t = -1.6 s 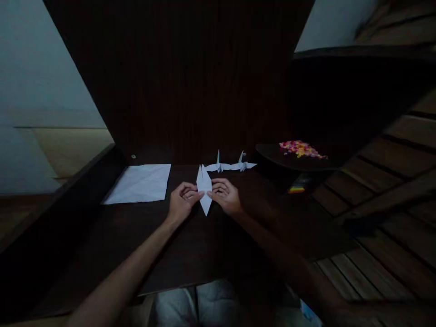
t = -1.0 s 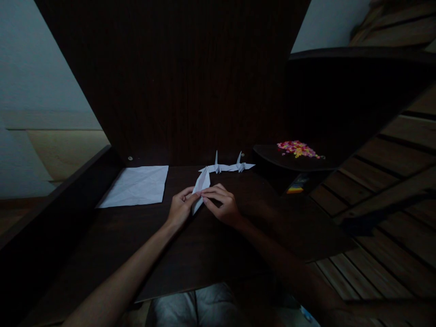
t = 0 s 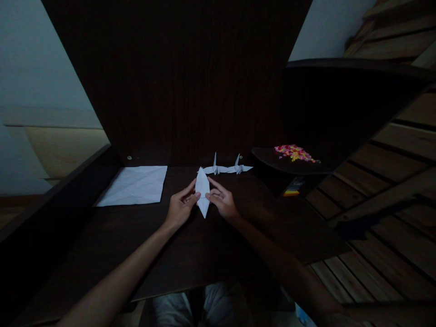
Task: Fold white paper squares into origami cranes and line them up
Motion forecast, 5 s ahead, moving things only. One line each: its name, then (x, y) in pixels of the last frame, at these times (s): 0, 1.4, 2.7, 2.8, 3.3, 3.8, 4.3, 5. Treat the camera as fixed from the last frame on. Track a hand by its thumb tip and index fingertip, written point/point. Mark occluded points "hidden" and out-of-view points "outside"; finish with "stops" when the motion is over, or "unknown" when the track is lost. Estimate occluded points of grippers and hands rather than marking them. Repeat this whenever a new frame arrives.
left hand: (201, 195)/(198, 182) (204, 196)/(195, 179) (203, 199)/(198, 204) (202, 200)/(197, 204) (200, 195)/(201, 191) stops
right hand: (206, 196)/(207, 179) (208, 195)/(212, 183) (203, 198)/(208, 203) (203, 198)/(208, 203) (205, 195)/(206, 195) (205, 194)/(204, 192) stops

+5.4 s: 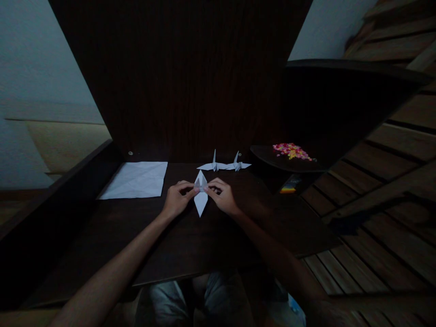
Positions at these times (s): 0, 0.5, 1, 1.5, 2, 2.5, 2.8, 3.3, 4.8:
left hand: (200, 190)/(199, 189) (197, 191)/(197, 191) (195, 191)/(195, 191) (195, 189)/(193, 189) (195, 189)/(194, 188) (201, 192)/(199, 192) (201, 193)/(199, 194) (206, 203)/(209, 200) (200, 189)/(199, 186)

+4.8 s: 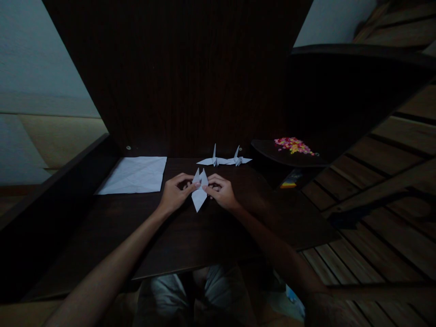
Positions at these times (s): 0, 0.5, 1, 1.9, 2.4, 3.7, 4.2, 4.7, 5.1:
white origami crane: (200, 190) (202, 184) (203, 184) (203, 184) (201, 189) (202, 180) (206, 189) stops
left hand: (200, 184)/(199, 181) (197, 181)/(193, 181) (193, 180)/(193, 179) (191, 179)/(191, 175) (198, 184)/(196, 176) (199, 185)/(192, 179) (205, 195)/(203, 192) (206, 195)/(206, 197) (205, 195)/(204, 197)
right hand: (203, 188)/(205, 189) (205, 189)/(202, 188) (206, 188)/(202, 188) (206, 188)/(202, 188) (205, 186)/(206, 189) (216, 180)/(220, 180) (205, 183)/(208, 187) (204, 186)/(209, 193) (207, 183)/(213, 191)

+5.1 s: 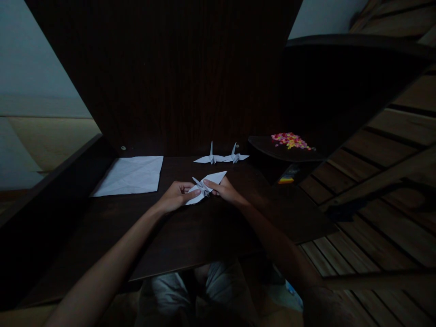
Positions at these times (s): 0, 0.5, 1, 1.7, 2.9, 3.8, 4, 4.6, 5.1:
right hand: (204, 182)/(210, 189) (207, 179)/(209, 185) (208, 177)/(210, 182) (208, 177)/(210, 179) (212, 173)/(211, 181) (207, 178)/(209, 182) stops

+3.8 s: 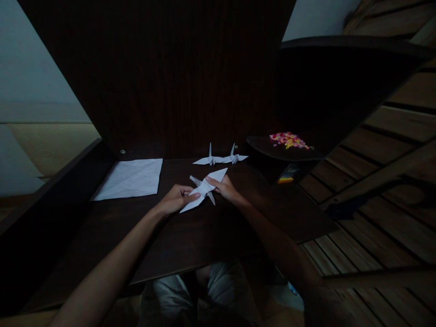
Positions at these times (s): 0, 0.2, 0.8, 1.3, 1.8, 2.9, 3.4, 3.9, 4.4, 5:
white origami crane: (204, 189) (204, 189) (204, 189) (204, 189) (203, 190) (204, 190) (205, 189) (195, 177) (197, 182) (194, 178)
left hand: (202, 196)/(199, 201) (201, 196)/(198, 201) (202, 195)/(196, 201) (203, 194)/(199, 199) (201, 195)/(199, 198) (194, 182)/(196, 179) (198, 188)/(196, 188) (187, 182)/(188, 180) (178, 177)/(179, 178) (189, 178)/(185, 180)

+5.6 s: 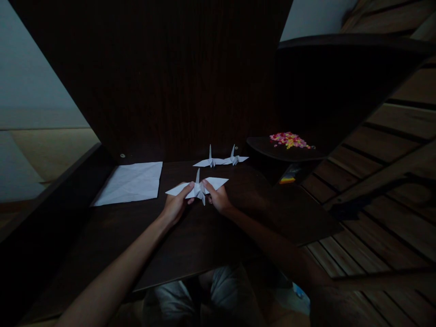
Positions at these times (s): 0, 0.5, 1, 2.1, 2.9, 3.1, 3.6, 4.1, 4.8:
white origami crane: (198, 189) (198, 186) (189, 181) (238, 171) stops
left hand: (195, 184)/(192, 190) (195, 184)/(192, 188) (187, 179)/(185, 183) (185, 181)/(190, 182) (188, 182)/(190, 183) (189, 182)/(191, 183) (191, 182)/(192, 184) (186, 182)/(186, 183) (182, 181)/(182, 182)
right hand: (203, 181)/(205, 187) (205, 178)/(207, 188) (200, 187)/(206, 192) (244, 168)/(245, 170) (246, 167)/(247, 168) (243, 165)/(244, 167) (242, 168)/(244, 169) (241, 172)/(246, 170) (241, 167)/(244, 169)

